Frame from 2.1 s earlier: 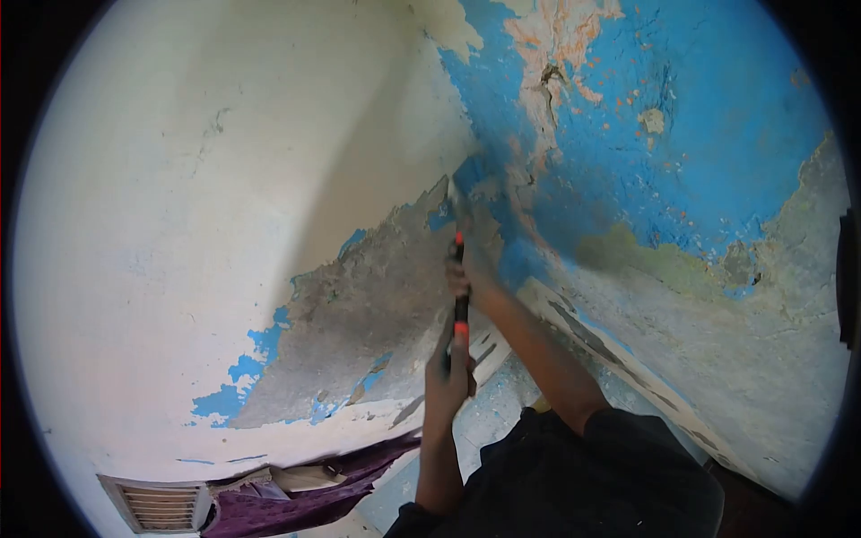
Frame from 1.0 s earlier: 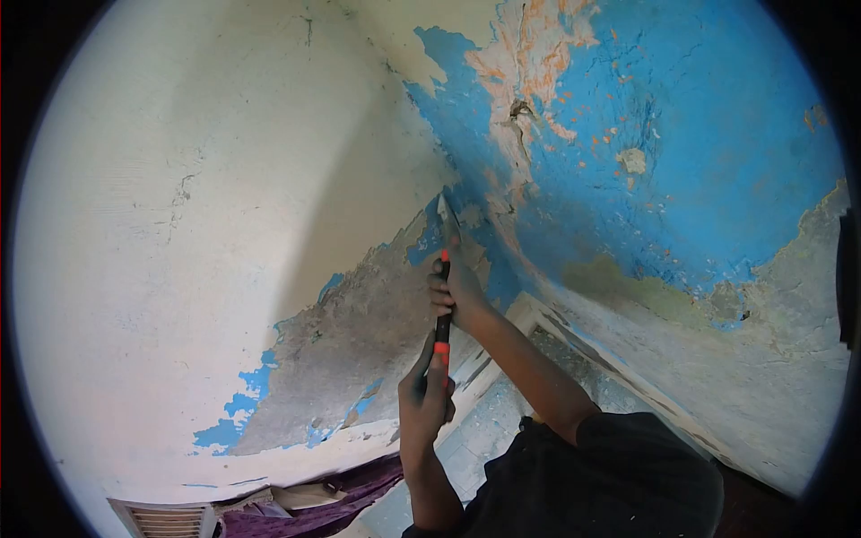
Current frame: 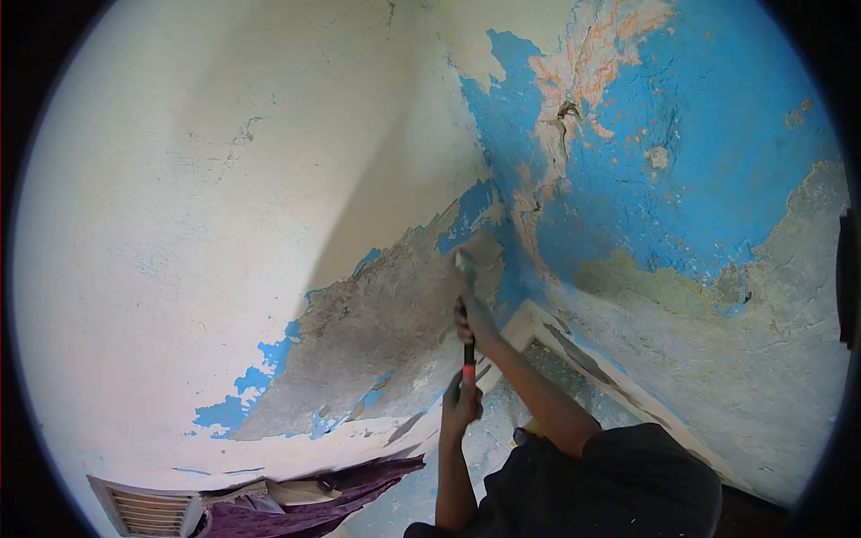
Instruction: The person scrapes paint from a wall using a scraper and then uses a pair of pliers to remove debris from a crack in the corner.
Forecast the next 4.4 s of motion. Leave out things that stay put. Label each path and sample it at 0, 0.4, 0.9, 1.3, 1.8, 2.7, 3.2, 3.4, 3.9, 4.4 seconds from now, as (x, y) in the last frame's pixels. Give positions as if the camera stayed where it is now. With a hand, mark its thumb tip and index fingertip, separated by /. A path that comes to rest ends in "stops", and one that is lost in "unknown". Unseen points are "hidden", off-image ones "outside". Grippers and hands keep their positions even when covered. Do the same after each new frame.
red and black long-handled paint scraper: (468, 336) (429, 369) (443, 343) (445, 326) (439, 349) (464, 323) (474, 321) (473, 326) (486, 283) (483, 313)
left hand: (469, 376)/(471, 370) (432, 425)/(435, 402) (441, 398)/(439, 376) (437, 385)/(436, 364) (437, 405)/(438, 385) (460, 370)/(460, 353) (472, 369)/(473, 355) (474, 368)/(477, 352) (484, 338)/(493, 328) (483, 357)/(492, 344)
right hand: (467, 284)/(460, 309) (430, 308)/(412, 331) (445, 283)/(429, 307) (457, 262)/(436, 284) (449, 275)/(428, 302) (474, 260)/(452, 287) (480, 260)/(462, 290) (473, 262)/(460, 293) (493, 223)/(479, 258) (475, 248)/(472, 282)

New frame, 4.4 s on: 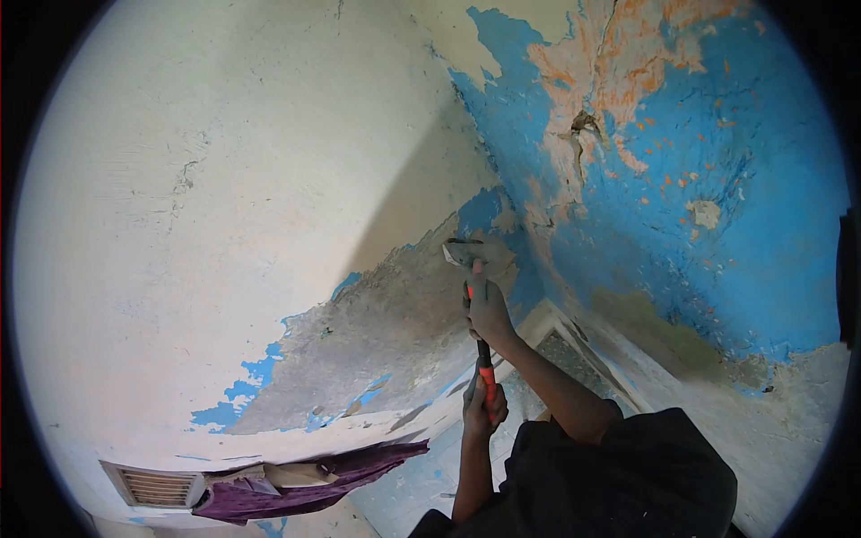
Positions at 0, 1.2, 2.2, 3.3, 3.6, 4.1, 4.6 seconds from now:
red and black long-handled paint scraper: (480, 334) (470, 329) (469, 312) (461, 315) (453, 349) (475, 347) (483, 316)
left hand: (476, 380)/(489, 364) (463, 385)/(476, 373) (453, 375)/(470, 372) (441, 381)/(454, 379) (437, 403)/(453, 393) (471, 396)/(480, 381) (473, 372)/(479, 354)
right hand: (476, 265)/(471, 300) (479, 250)/(463, 291) (488, 224)/(463, 267) (489, 234)/(460, 265) (471, 270)/(446, 302) (480, 301)/(471, 330) (485, 274)/(472, 306)

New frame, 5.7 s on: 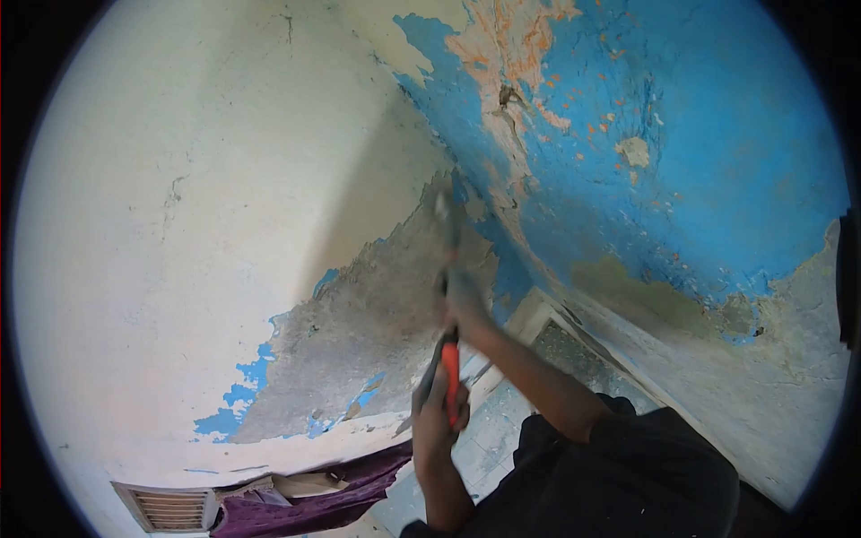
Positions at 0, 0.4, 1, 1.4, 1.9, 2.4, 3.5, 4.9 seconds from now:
red and black long-handled paint scraper: (449, 304) (452, 294) (454, 317) (458, 323) (460, 331) (459, 291) (462, 290) (450, 312)
left hand: (440, 368)/(450, 350) (432, 364)/(447, 350) (449, 372)/(461, 356) (452, 376)/(465, 359) (458, 376)/(466, 356) (452, 346)/(460, 328) (458, 347)/(474, 346) (445, 369)/(455, 356)
right hand: (449, 257)/(441, 285) (449, 247)/(444, 274) (452, 263)/(447, 292) (454, 270)/(451, 298) (454, 273)/(451, 304) (448, 236)/(451, 270) (458, 233)/(455, 270) (441, 250)/(438, 286)

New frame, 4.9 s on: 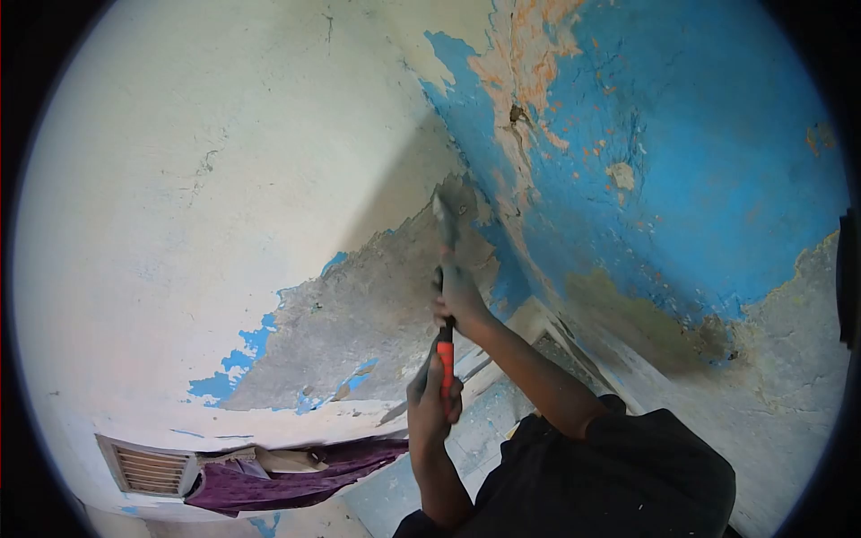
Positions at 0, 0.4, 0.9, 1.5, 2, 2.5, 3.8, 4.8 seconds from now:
red and black long-handled paint scraper: (447, 305) (445, 281) (427, 281) (445, 277) (445, 279) (442, 280) (441, 340) (458, 311)
left hand: (435, 357)/(446, 347) (426, 334)/(436, 323) (391, 331)/(410, 326) (412, 322)/(428, 322) (422, 320)/(441, 315) (414, 319)/(431, 330) (433, 387)/(446, 372) (449, 358)/(458, 348)
right hand: (445, 247)/(438, 280) (451, 227)/(441, 258) (442, 221)/(428, 254) (459, 227)/(447, 251) (455, 224)/(447, 252) (456, 222)/(448, 247) (442, 298)/(433, 319) (462, 260)/(456, 287)

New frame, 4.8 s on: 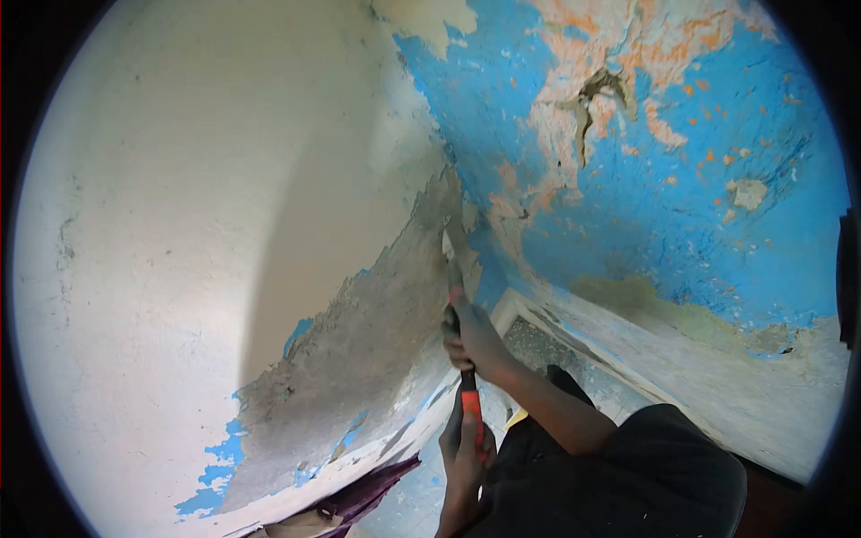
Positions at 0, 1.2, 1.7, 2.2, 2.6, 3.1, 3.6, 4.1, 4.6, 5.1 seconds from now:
red and black long-handled paint scraper: (464, 348) (468, 326) (462, 335) (462, 332) (468, 323) (473, 314) (476, 323) (474, 312) (469, 318) (461, 328)
left hand: (469, 408)/(470, 388) (462, 380)/(475, 368) (455, 387)/(472, 375) (456, 380)/(472, 367) (461, 364)/(476, 366) (465, 361)/(481, 362) (479, 369)/(492, 364) (470, 361)/(486, 363) (467, 361)/(486, 366) (456, 374)/(476, 389)
right hand: (457, 284)/(455, 319) (465, 262)/(460, 296) (457, 270)/(454, 306) (460, 269)/(456, 303) (467, 260)/(462, 292) (466, 257)/(467, 291) (463, 269)/(465, 305) (466, 251)/(464, 287) (459, 259)/(458, 295) (450, 264)/(449, 302)

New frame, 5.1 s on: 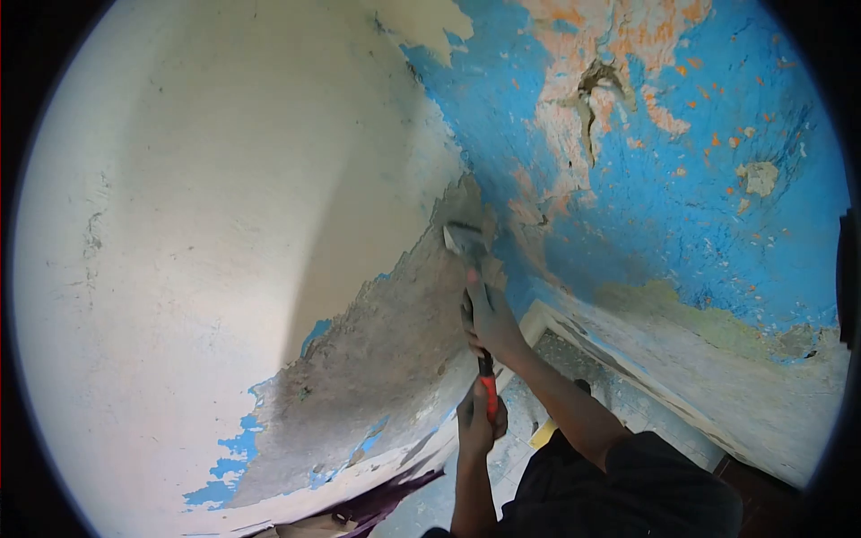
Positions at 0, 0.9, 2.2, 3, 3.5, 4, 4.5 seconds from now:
red and black long-handled paint scraper: (482, 335) (484, 316) (489, 359) (486, 349) (493, 334) (502, 322) (500, 320)
left hand: (475, 381)/(496, 398) (476, 368)/(496, 379) (490, 407)/(491, 391) (481, 395)/(497, 394) (486, 374)/(504, 383) (496, 366)/(512, 369) (492, 361)/(509, 376)
right hand: (470, 271)/(470, 309) (479, 245)/(476, 288) (486, 290)/(480, 327) (492, 276)/(482, 312) (493, 276)/(488, 307) (497, 266)/(494, 298) (494, 266)/(491, 297)

